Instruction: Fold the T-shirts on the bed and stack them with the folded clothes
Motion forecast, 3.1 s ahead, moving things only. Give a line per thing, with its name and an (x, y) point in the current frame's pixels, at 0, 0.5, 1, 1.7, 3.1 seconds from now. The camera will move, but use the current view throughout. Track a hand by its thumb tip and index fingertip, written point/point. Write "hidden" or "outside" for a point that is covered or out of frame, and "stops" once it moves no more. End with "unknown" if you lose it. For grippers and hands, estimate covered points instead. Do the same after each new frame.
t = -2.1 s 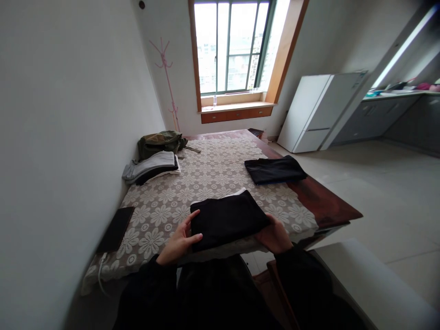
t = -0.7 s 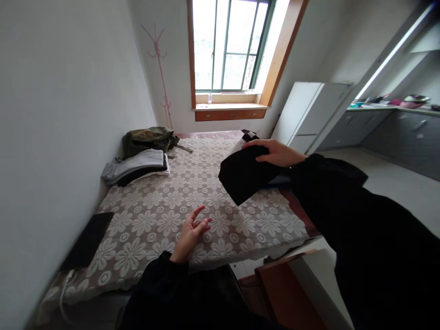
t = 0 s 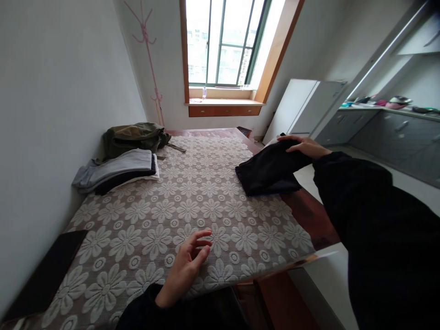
folded black T-shirt with white trim: (272, 163) (265, 158) (272, 165) (269, 175) (273, 175)
left hand: (211, 247)/(212, 235) (208, 247)/(213, 238) (208, 248)/(212, 235) (209, 250)/(210, 231) (212, 258)/(216, 250)
right hand: (284, 148)/(277, 140) (273, 140)/(265, 131) (283, 154)/(275, 145) (285, 172)/(279, 162) (242, 175)/(241, 165)

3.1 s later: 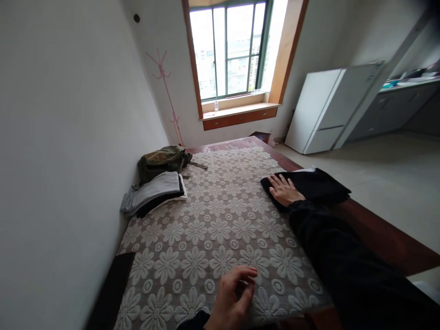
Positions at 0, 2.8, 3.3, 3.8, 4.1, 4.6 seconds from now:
gray T-shirt: (151, 192) hidden (242, 318) (237, 291) (222, 239) (231, 260)
left hand: (254, 289)/(257, 279) outside outside (162, 301)/(183, 284) (97, 289)/(115, 270) (151, 279)/(150, 279)

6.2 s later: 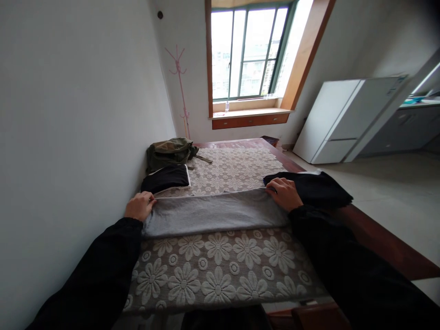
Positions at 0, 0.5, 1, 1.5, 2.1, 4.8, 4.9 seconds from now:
gray T-shirt: (215, 213) (214, 214) (220, 248) (220, 248) (221, 247) (220, 269) (220, 273)
left hand: (154, 201)/(153, 203) (130, 219)/(132, 211) (101, 274)/(108, 277) (153, 216)/(151, 211) (161, 203)/(157, 204) unknown
right hand: (267, 189)/(266, 189) (300, 208)/(298, 208) (335, 247)/(335, 254) (268, 202)/(265, 193) (269, 192)/(264, 190) outside outside

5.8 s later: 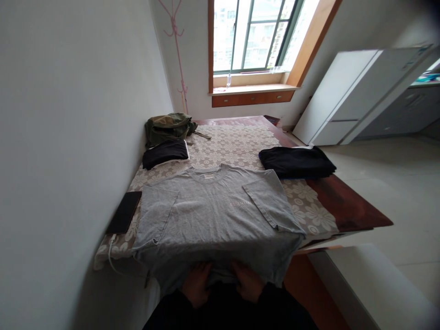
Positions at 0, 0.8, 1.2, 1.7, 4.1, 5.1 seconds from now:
gray T-shirt: (217, 225) (214, 225) (217, 225) (216, 225) (217, 225) (215, 213)
right hand: (243, 290)/(229, 274) (233, 285)/(225, 281) (264, 289)/(249, 277) (264, 290)/(248, 273) (251, 281)/(246, 283) (144, 188)/(148, 187)

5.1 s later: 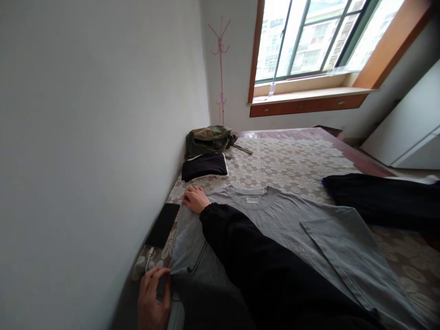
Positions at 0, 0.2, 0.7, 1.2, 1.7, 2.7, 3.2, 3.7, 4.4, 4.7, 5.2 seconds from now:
gray T-shirt: (265, 257) (266, 256) (262, 257) (256, 257) (259, 261) (266, 267) (266, 267) (266, 267) (266, 267) (266, 267) (246, 248)
left hand: (168, 280)/(169, 278) (169, 285)/(168, 287) (176, 276)/(176, 283) (166, 261)/(167, 266) (164, 265)/(160, 275) (189, 267)/(185, 246) (200, 264)/(195, 241) (199, 264)/(196, 241) (250, 244)/(247, 222) (319, 237)/(309, 217) (351, 222)/(340, 220)
right hand: (182, 203)/(185, 202) (182, 202)/(184, 201) (184, 204)/(187, 202) (182, 193)/(183, 191) (185, 196)/(186, 189) (202, 249)/(203, 223) (224, 207)/(224, 195) (216, 201)/(220, 189) (296, 328)/(278, 288) outside/(347, 311) outside/(376, 319)

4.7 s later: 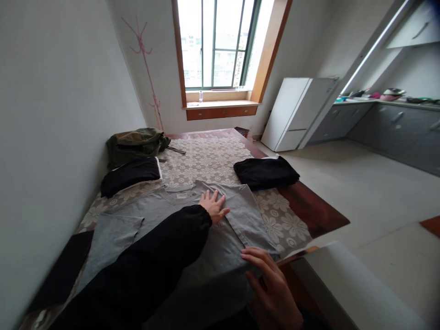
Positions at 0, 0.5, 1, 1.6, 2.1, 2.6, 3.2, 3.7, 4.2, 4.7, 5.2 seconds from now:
gray T-shirt: (186, 252) (175, 245) (175, 242) (174, 242) (174, 244) (175, 247) (176, 247) (174, 251) stops
left hand: (229, 210)/(224, 197) (246, 193)/(241, 193) (244, 193)/(246, 186) (244, 198)/(250, 191) (244, 198)/(246, 192) (244, 197)/(246, 188) (236, 207)/(232, 197) unknown
right hand: (249, 271)/(240, 257) (261, 259)/(257, 251) (262, 255)/(260, 255) (261, 263)/(256, 258) (263, 263)/(253, 252) (265, 256)/(257, 245) (247, 195)/(248, 184) (242, 200)/(237, 191) (240, 205)/(236, 191) (252, 226)/(247, 205) (246, 233)/(245, 210)

